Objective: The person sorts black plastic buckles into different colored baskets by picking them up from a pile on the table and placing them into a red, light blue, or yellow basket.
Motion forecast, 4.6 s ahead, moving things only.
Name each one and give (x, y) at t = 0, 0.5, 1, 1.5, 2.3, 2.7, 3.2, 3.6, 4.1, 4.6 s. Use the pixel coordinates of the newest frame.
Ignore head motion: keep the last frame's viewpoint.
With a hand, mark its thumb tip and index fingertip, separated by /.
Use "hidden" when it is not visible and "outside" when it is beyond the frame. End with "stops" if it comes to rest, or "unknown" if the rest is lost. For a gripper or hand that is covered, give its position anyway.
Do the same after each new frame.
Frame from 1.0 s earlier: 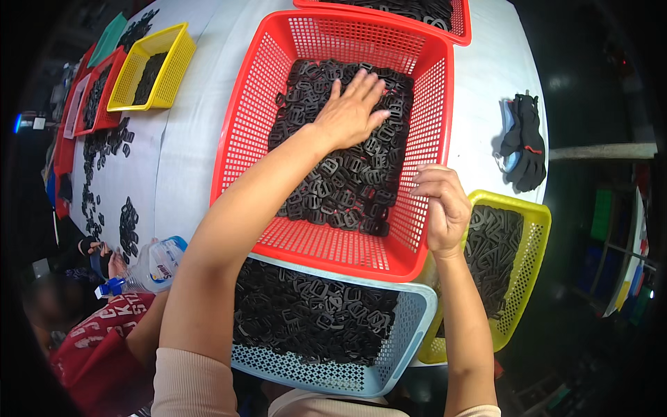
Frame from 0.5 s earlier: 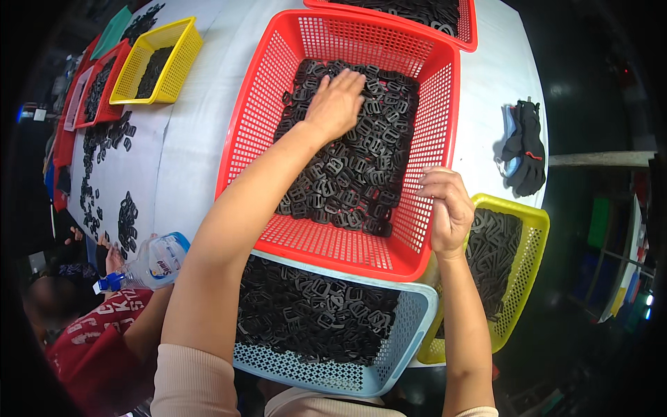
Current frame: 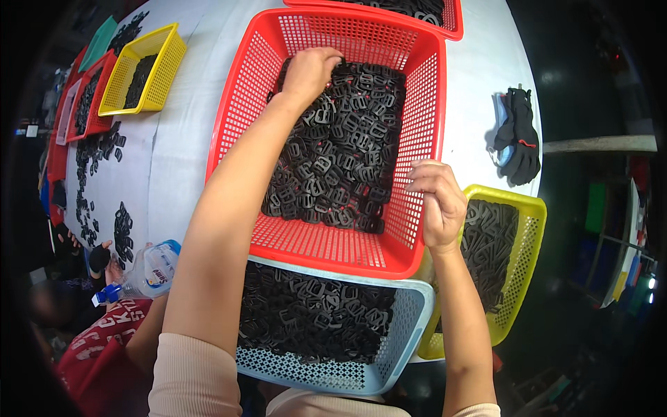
yellow plastic basket of dark gray buckles: (487, 263) (487, 263) (487, 263) (487, 263) (487, 263) (487, 263) (475, 271) (522, 279) (526, 47) (526, 55)
left hand: (336, 61)/(336, 56) (337, 82)/(340, 69) (311, 106)/(329, 77) (295, 91)/(303, 62) (320, 322)/(339, 286) (294, 349)/(304, 326) (431, 322)/(443, 303) (467, 197)/(460, 179) (459, 217)/(453, 180) unknown

